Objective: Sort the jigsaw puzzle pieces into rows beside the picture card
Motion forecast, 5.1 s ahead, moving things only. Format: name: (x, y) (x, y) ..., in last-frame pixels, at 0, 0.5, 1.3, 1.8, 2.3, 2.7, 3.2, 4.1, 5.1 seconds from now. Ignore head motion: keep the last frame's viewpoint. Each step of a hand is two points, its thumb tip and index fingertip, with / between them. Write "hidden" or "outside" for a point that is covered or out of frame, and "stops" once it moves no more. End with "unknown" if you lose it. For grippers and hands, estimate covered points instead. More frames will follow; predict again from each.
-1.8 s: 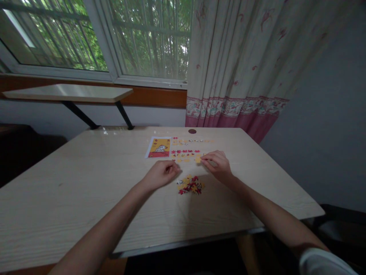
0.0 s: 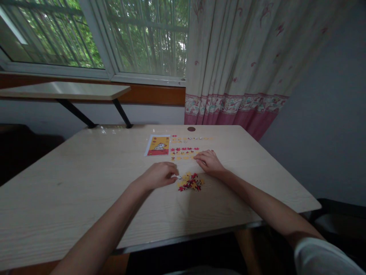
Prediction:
white and black puzzle piece: (178, 177) (179, 179) (192, 163) (199, 154) (198, 155) (196, 147) (191, 140) stops
left hand: (175, 179)/(177, 178) (173, 179)/(175, 179) (185, 168)/(185, 168) (181, 173)/(181, 175) (181, 173)/(180, 175) (181, 173)/(180, 175) (180, 173)/(179, 175) (182, 173)/(181, 177) (185, 174)/(185, 177)
right hand: (197, 161)/(194, 159) (196, 167)/(193, 167) (198, 164)/(197, 164) (203, 155)/(203, 155) (203, 156)/(202, 156) (199, 147)/(199, 147) (194, 140)/(194, 141) (195, 167)/(192, 167) (196, 173)/(196, 172)

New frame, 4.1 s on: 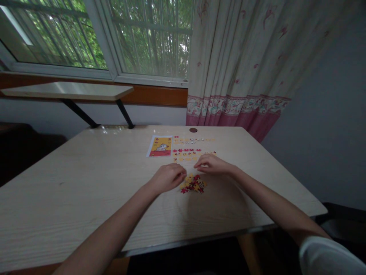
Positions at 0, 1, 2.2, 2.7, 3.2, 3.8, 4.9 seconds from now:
red puzzle piece: hidden (196, 174) (191, 167) (189, 168) (190, 170) (191, 162) (205, 148)
left hand: (184, 175)/(183, 178) (187, 176)/(188, 178) (188, 173)/(189, 175) (186, 170)/(187, 168) (186, 172)/(188, 172) (190, 166)/(189, 167) (186, 168)/(187, 171)
right hand: (198, 168)/(195, 168) (198, 175)/(199, 174) (195, 168)/(195, 169) (190, 171)/(190, 169) (191, 170)/(191, 168) (192, 167)/(194, 161) (207, 150)/(206, 148)

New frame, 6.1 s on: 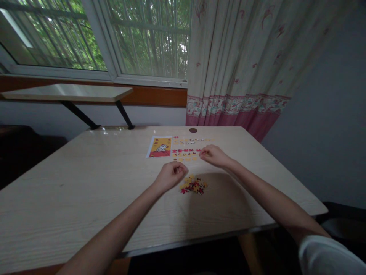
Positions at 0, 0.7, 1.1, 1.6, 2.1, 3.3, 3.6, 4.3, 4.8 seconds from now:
yellow puzzle piece: hidden (194, 178) (193, 172) (198, 162) (204, 157) (201, 159) stops
yellow patterned puzzle piece: hidden hidden hidden hidden hidden hidden hidden (192, 177) (204, 155)
left hand: (185, 171)/(187, 173) (187, 179)/(190, 181) (189, 171)/(188, 173) (189, 171)/(188, 173) (188, 173)/(189, 176) (187, 176)/(188, 177) (186, 181)/(187, 181) (189, 177)/(187, 178) (185, 176)/(184, 178)
right hand: (202, 156)/(200, 156) (197, 176)/(195, 175) (192, 173)/(193, 171) (199, 166)/(199, 161) (202, 159)/(202, 155) (203, 159)/(201, 160) (199, 166)/(198, 167) (195, 176)/(195, 176) (208, 155)/(207, 154)

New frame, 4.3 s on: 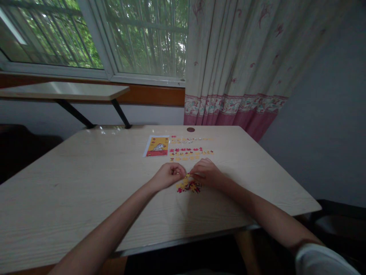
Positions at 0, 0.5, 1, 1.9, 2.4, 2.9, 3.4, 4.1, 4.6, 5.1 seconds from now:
yellow patterned puzzle piece: (188, 176) (200, 154) (199, 155) (199, 140) stops
red puzzle piece: hidden hidden hidden hidden hidden hidden (192, 175) (188, 168) (199, 157) (201, 153)
right hand: (191, 176)/(192, 175) (205, 154)/(204, 154) (204, 154)/(203, 154) (200, 142)/(200, 142) (198, 167)/(195, 167) (200, 184)/(198, 181) (193, 177)/(192, 176) (192, 169)/(192, 168) (201, 157)/(201, 158) (204, 154)/(203, 154)

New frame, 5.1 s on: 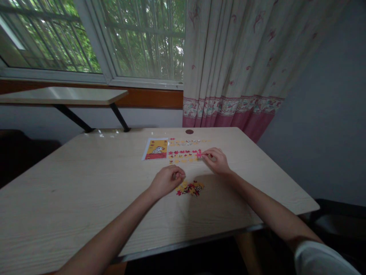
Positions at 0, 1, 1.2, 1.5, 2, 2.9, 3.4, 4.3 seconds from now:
red puzzle piece: (199, 155) (179, 139) stops
yellow and white puzzle piece: hidden hidden hidden hidden hidden (190, 178) (188, 172) (198, 159)
right hand: (202, 156)/(202, 156) (182, 139)/(182, 139) (182, 139)/(182, 139) (183, 139)/(182, 139) (202, 187)/(197, 183) (191, 180)/(192, 179) (192, 174)/(193, 173) (201, 160)/(201, 159)

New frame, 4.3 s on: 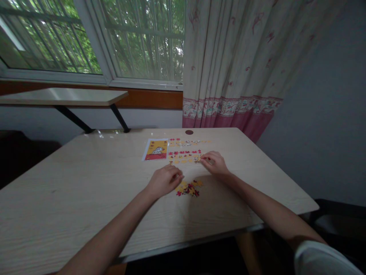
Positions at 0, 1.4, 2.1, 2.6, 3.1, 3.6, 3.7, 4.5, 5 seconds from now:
yellow and white puzzle piece: (197, 160) (202, 142) stops
yellow puzzle piece: (199, 183) (199, 183) (199, 181) (191, 176) (189, 173) (188, 174) (188, 174) (202, 154) (203, 159)
left hand: (182, 176)/(180, 178) (181, 176)/(179, 178) (183, 178)/(183, 181) (188, 178)/(188, 180) (186, 174)/(185, 176) (184, 175)/(184, 178) (184, 175)/(185, 179) (180, 173)/(178, 176) (179, 174)/(178, 177)
right hand: (201, 160)/(201, 160) (205, 145)/(203, 143) (202, 182)/(199, 181) (190, 175)/(190, 173) (189, 175)/(191, 172) (191, 174)/(192, 174) (191, 176)/(192, 175) (205, 155)/(205, 155) (205, 159)/(205, 159)

